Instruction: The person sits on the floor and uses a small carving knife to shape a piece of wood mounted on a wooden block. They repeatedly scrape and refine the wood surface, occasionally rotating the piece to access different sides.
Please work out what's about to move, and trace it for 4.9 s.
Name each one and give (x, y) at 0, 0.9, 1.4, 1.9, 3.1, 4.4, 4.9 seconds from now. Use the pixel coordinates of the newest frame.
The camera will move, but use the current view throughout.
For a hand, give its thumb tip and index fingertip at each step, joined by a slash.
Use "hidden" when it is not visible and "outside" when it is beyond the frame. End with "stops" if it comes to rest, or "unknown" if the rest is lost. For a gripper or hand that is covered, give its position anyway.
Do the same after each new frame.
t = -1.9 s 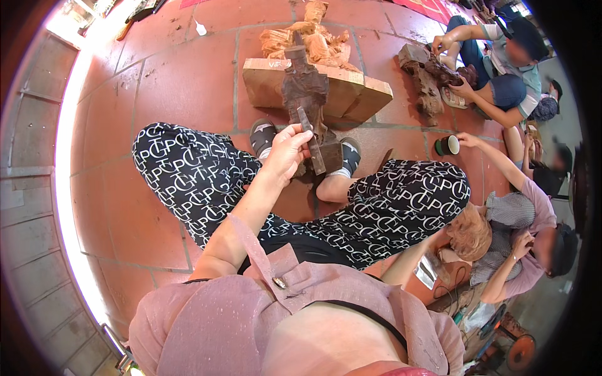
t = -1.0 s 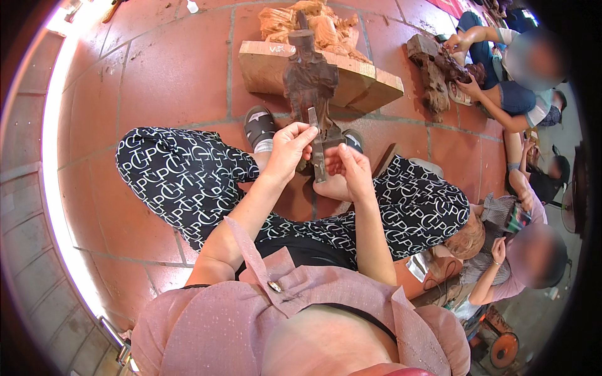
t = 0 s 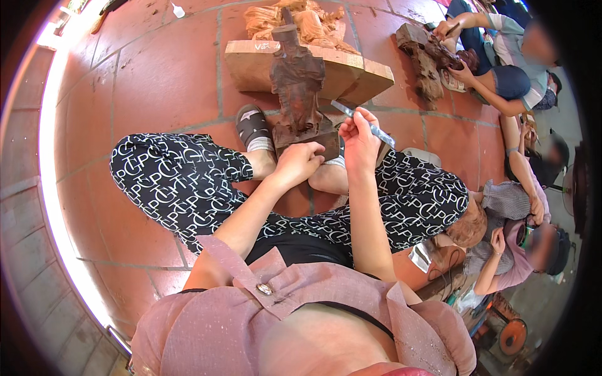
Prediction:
flat metal carving knife: (363, 124) (334, 130) (336, 117) (336, 125) (338, 48) (340, 48) (337, 42)
left hand: (318, 158)/(320, 140) (292, 129)/(277, 117) stops
right hand: (359, 115)/(358, 110) (333, 123)/(331, 120) (335, 111)/(332, 109) (334, 120)/(331, 117) (311, 51)/(314, 52) (311, 51)/(312, 48) (308, 49)/(310, 44)

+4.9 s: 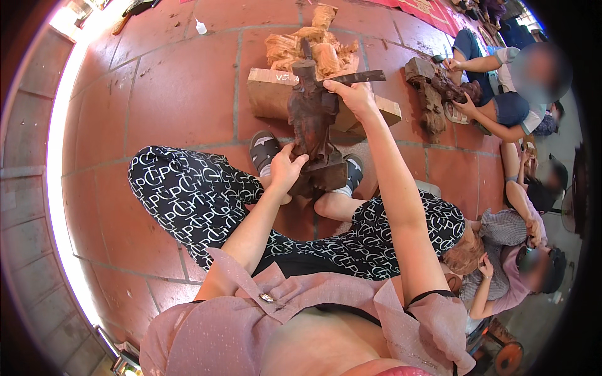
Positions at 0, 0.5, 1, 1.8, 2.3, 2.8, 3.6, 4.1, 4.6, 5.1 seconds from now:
flat metal carving knife: (353, 79) (347, 79) (343, 77) (345, 70) (375, 133) (355, 148) (367, 151) (385, 123) (353, 158) (339, 155)
left hand: (305, 158)/(294, 145) (306, 157)/(296, 143) (305, 156)/(292, 143) (304, 153)/(290, 135) (313, 139)/(296, 128) (315, 138)/(309, 132) (318, 140)/(306, 133) (343, 119)/(342, 106) (350, 158)/(347, 152) (343, 159)/(342, 164)
right hand: (325, 84)/(327, 79) (324, 87)/(330, 73) (321, 84)/(326, 84) (321, 77)/(330, 73) (364, 117)/(359, 118) (346, 138)/(339, 142) (356, 135)/(349, 136) (364, 137)/(365, 137) (334, 174)/(329, 168) (349, 139)/(343, 141)

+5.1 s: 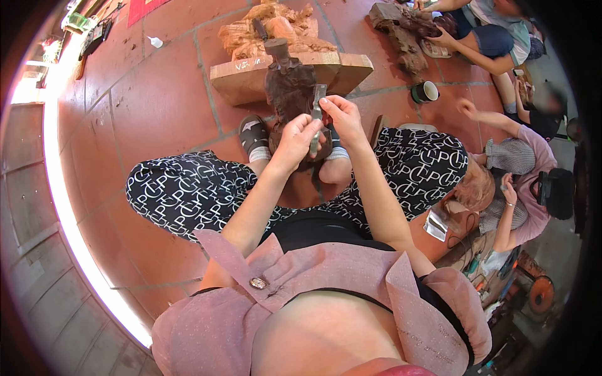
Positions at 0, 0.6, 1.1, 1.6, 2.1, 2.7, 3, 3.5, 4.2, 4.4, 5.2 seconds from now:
flat metal carving knife: (316, 119) (317, 113) (322, 99) (329, 117) (320, 101) (321, 103) (322, 104) (322, 97) (321, 108) (320, 101) (327, 96)
left hand: (321, 122)/(322, 127) (321, 114)/(323, 123) (325, 107)/(329, 118) (323, 121)/(324, 122) (342, 121)/(330, 114) (338, 122)/(330, 120) (339, 123)/(330, 121) (339, 116)/(331, 115) (337, 117)/(328, 117) (339, 117)/(330, 116) (346, 119)/(338, 116)
right hand: (321, 101)/(316, 105) (315, 89)/(315, 97) (320, 82)/(320, 92) (325, 94)/(325, 101) (319, 83)/(319, 91) (319, 83)/(320, 91) (320, 85)/(321, 93) (318, 82)/(322, 90) (319, 84)/(322, 91) (317, 82)/(320, 89) (323, 84)/(324, 89)

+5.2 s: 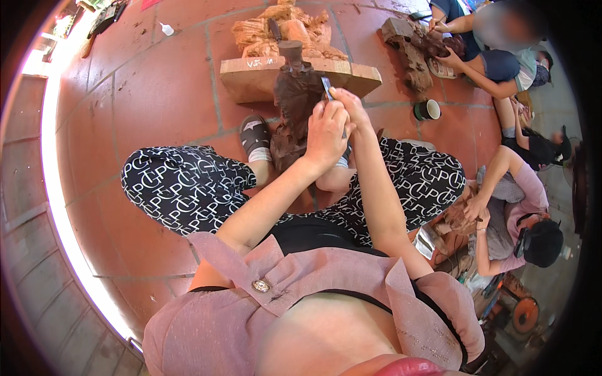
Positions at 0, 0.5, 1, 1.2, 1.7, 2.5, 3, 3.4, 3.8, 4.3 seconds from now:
flat metal carving knife: (335, 107) (332, 115) (327, 122) (326, 109) (315, 135) (314, 117) (320, 117) (317, 116) (320, 120) (315, 112)
left hand: (352, 132)/(344, 128) (349, 132)/(341, 129) (346, 137)/(338, 134) (343, 132)/(337, 127) (317, 136)/(320, 138) (319, 113)/(321, 123) (324, 115)/(327, 120) (323, 118)/(327, 121) (324, 120)/(328, 124) (321, 115)/(325, 118)
right hand: (333, 95)/(333, 100) (327, 94)/(330, 100) (325, 99)/(327, 106) (327, 94)/(329, 101) (317, 114)/(318, 121) (308, 99)/(309, 107) (309, 97)/(310, 105) (309, 100)/(310, 107) (310, 102)/(312, 111) (307, 96)/(309, 106)

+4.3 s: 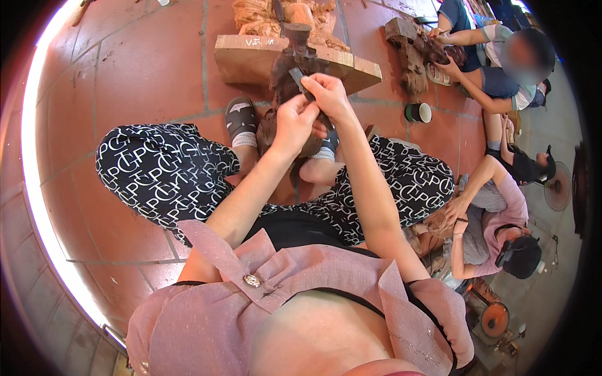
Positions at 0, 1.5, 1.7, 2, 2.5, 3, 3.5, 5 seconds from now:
flat metal carving knife: (310, 98) (313, 104) (313, 108) (309, 107) (310, 107) (310, 106) (311, 107) (312, 114)
left hand: (318, 102)/(321, 105) (320, 108)/(322, 113) (319, 111)/(321, 115) (316, 112)/(319, 115) (317, 110)/(320, 114) (319, 111)/(320, 116) (319, 110)/(320, 114) (319, 117)/(321, 121)
right hand: (303, 80)/(304, 90) (304, 86)/(305, 97) (303, 89)/(305, 101) (302, 89)/(302, 99) (302, 87)/(304, 99) (305, 89)/(305, 101) (306, 88)/(306, 99) (309, 95)/(310, 106)

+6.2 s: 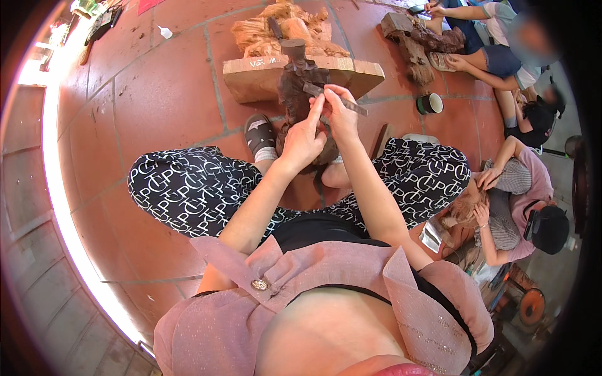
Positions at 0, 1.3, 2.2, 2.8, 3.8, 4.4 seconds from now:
left hand: (323, 135)/(320, 95) (322, 132)/(319, 91) (327, 136)/(318, 94) (329, 136)/(323, 97) (304, 122)/(292, 91) (301, 124)/(286, 90)

